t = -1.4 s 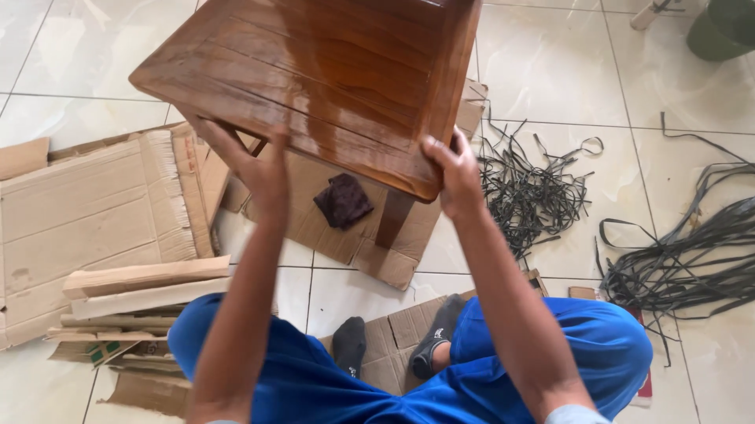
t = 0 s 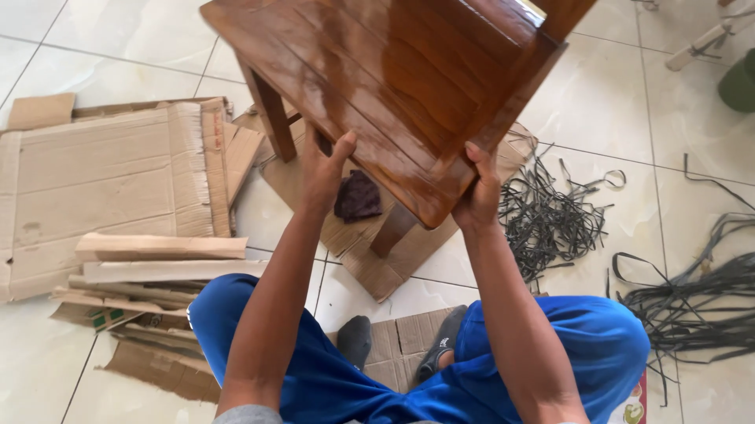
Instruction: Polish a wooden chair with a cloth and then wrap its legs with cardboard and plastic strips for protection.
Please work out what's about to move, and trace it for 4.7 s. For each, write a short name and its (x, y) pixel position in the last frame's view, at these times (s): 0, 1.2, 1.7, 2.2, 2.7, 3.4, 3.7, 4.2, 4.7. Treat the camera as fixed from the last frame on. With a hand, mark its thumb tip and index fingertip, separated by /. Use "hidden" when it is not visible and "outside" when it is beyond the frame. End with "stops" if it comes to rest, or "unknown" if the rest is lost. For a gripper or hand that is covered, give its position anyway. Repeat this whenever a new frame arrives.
pale folded cardboard strip: (175, 271) (159, 286) (249, 272) (355, 255) (385, 228) (392, 228) stops
black plastic tie strip: hidden hidden hidden hidden hidden hidden hidden (509, 258) (472, 247)
left hand: (356, 136)/(319, 104) (268, 281)/(258, 271) (319, 255)/(316, 247) (358, 242)/(360, 228) (384, 221)/(371, 199) (399, 244)/(364, 215) (404, 248)/(369, 219) (401, 240)/(376, 214) (408, 244)/(369, 219)
right hand: (468, 146)/(478, 126) (367, 291)/(367, 287) (362, 278)/(361, 272) (380, 268)/(378, 251) (401, 237)/(401, 230) (413, 236)/(418, 223) (435, 243)/(439, 239) (490, 257)/(493, 253) (462, 255)/(460, 250)

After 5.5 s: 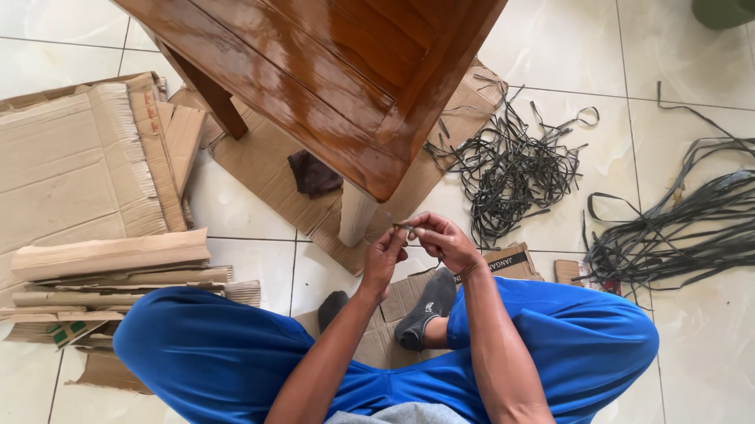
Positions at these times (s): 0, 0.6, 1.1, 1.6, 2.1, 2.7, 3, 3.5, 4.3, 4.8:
pale folded cardboard strip: (356, 212) (356, 212) (366, 200) (364, 195) (360, 200) (346, 222) (346, 218) (353, 206) stops
black plastic tie strip: (405, 227) (405, 232) (421, 193) (411, 208) (377, 203) (340, 197) (334, 194) (354, 207) (362, 211) (362, 212)
left hand: (406, 231)/(409, 232) (386, 233)/(383, 230) (385, 205)/(341, 178) (396, 200)/(358, 162) (389, 212)/(357, 158) (338, 182)/(347, 181) (322, 189)/(326, 197) (353, 214)/(350, 212) (362, 213)/(359, 212) (361, 216)/(359, 217)
right hand: (420, 232)/(413, 223) (426, 233)/(428, 234) (427, 191)/(427, 197) (404, 178)/(400, 190) (353, 223)/(370, 186) (354, 228)/(365, 176) (349, 223)/(365, 193) (360, 216)/(386, 195) (393, 203)/(384, 202) (378, 214)/(375, 219)

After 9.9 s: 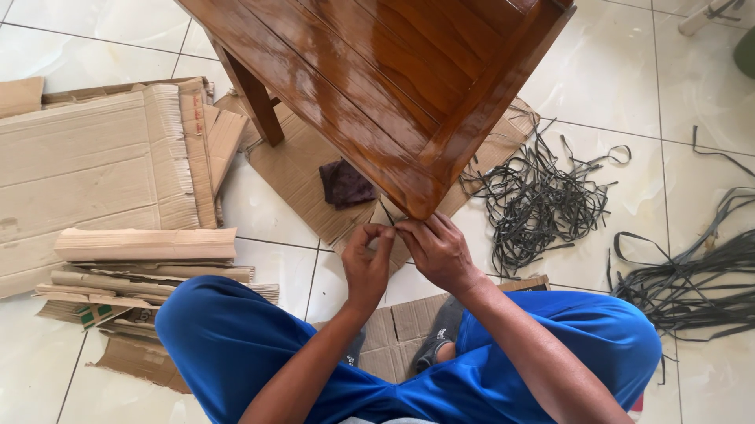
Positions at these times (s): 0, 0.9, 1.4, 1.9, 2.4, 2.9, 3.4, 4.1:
right hand: (402, 227)/(396, 226) (402, 226)/(393, 222) (403, 231)/(397, 229) (414, 224)/(418, 227) (424, 218)/(426, 218) (413, 225)/(419, 225) (409, 228)/(425, 235) (423, 223)/(435, 222)

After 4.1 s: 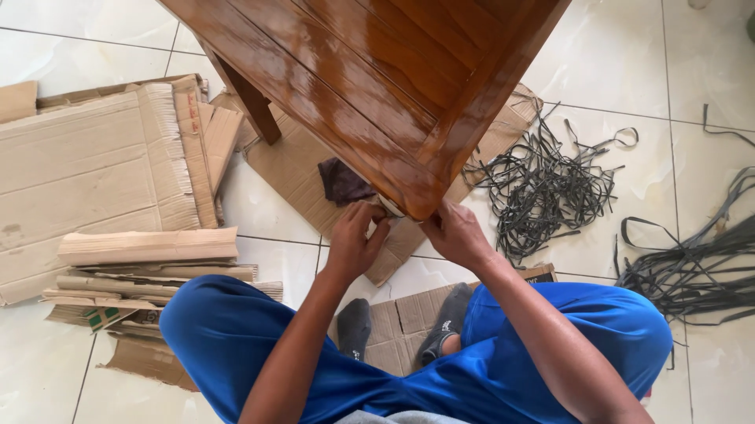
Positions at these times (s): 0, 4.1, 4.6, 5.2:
black plastic tie strip: hidden (421, 216) (452, 230) (443, 219)
left hand: (387, 219)/(383, 222) (174, 373)/(171, 362) (300, 197)/(304, 185) (387, 190)/(390, 183)
right hand: (421, 220)/(433, 219) (424, 229)/(423, 228) (435, 187)/(433, 189) (414, 178)/(413, 180)

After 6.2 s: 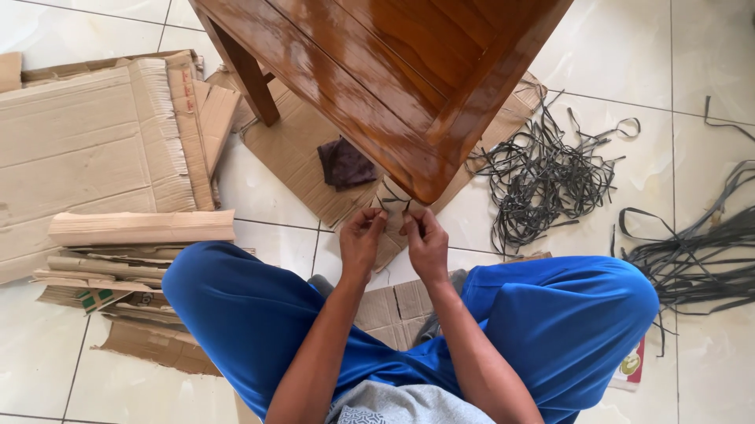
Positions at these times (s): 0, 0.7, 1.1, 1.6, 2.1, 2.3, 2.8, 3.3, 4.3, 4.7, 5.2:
black plastic tie strip: (395, 210) (391, 221) (384, 230) (386, 215) (383, 212) (380, 211) (384, 212) (386, 210) (385, 209) (390, 211) (391, 205)
left hand: (387, 214)/(386, 214) (385, 223)/(385, 226) (390, 227)/(386, 231) (392, 232)/(392, 231) (387, 231)/(387, 224) (389, 227)/(390, 225) (383, 226)/(384, 226) (377, 206)/(387, 212) (386, 221)/(386, 210) (381, 217)/(382, 215) (374, 202)/(376, 202)
right hand: (407, 217)/(402, 221) (389, 233)/(384, 234) (381, 258)/(380, 256) (385, 219)/(390, 220) (386, 218)/(384, 217) (385, 220)/(379, 217) (396, 219)/(386, 213) (395, 216)/(391, 214) (393, 218)/(388, 213) (407, 216)/(405, 211) (409, 219)/(406, 217)

